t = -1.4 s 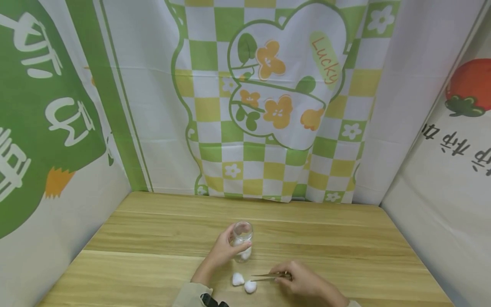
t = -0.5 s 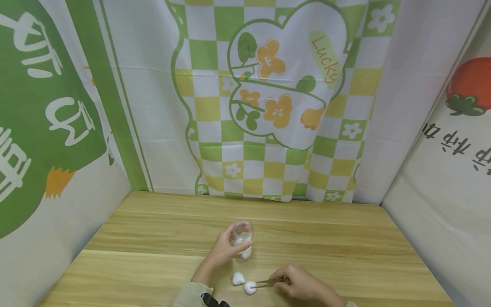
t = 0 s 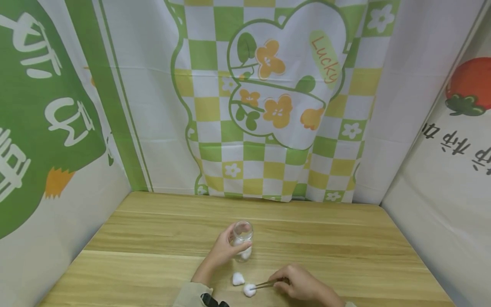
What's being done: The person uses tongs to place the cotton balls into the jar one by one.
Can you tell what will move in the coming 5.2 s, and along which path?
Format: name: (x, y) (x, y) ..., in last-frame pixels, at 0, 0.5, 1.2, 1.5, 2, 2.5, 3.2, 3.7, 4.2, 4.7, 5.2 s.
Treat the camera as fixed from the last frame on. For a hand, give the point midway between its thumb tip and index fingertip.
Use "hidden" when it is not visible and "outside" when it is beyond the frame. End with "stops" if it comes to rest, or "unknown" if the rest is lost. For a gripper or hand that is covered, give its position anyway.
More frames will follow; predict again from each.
metal tongs: (269, 283) (272, 275) (277, 262) (279, 257) (279, 251) (276, 243) (274, 234) (271, 231) stops
white cotton ball: (249, 290) (252, 280) (255, 265) (256, 258) (256, 252) (254, 243) (252, 232) (250, 229) (248, 227) (246, 228) hidden
right hand: (263, 280) (266, 272) (270, 260) (271, 255) (271, 249) (270, 242) (268, 233) (265, 230) stops

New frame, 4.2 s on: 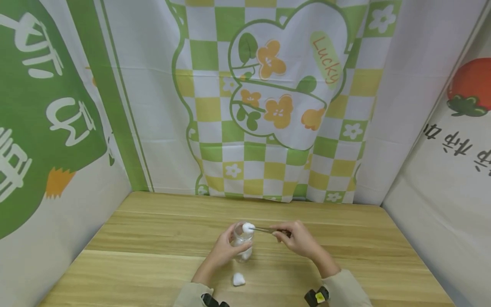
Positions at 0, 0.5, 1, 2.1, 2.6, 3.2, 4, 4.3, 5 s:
metal tongs: (270, 231) (269, 232) (269, 232) (275, 236) (275, 244) (273, 250) (269, 259) (266, 262) (263, 269)
right hand: (263, 229) (263, 230) (264, 231) (268, 236) (268, 243) (265, 249) (260, 258) (258, 261) (256, 266)

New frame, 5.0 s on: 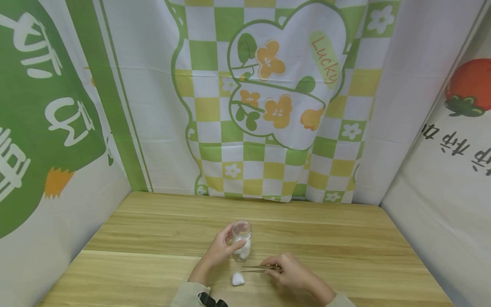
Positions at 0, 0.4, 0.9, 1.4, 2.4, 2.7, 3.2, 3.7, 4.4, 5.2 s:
metal tongs: (262, 269) (260, 272) (257, 276) (257, 275) (263, 270) (266, 267) (270, 261) (273, 256) (273, 246) (269, 234)
white cotton ball: (238, 279) (238, 279) (237, 279) (238, 277) (243, 270) (246, 267) (250, 260) (252, 252) (253, 243) (249, 229)
right hand: (255, 266) (254, 270) (251, 274) (251, 272) (256, 268) (258, 265) (263, 260) (266, 253) (266, 245) (263, 233)

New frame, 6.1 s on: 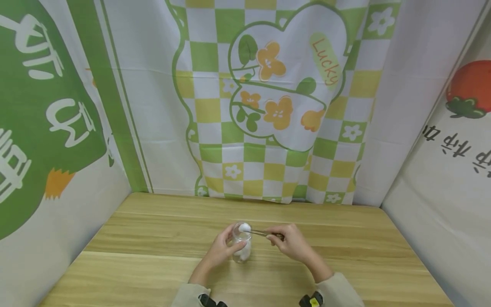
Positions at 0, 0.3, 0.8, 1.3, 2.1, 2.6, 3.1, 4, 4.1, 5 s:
metal tongs: (265, 234) (264, 233) (267, 234) (268, 234) (275, 236) (278, 240) (279, 243) (285, 250) (285, 250) (283, 259)
right hand: (258, 233) (258, 233) (261, 233) (262, 233) (267, 235) (269, 239) (272, 239) (275, 246) (276, 246) (276, 252)

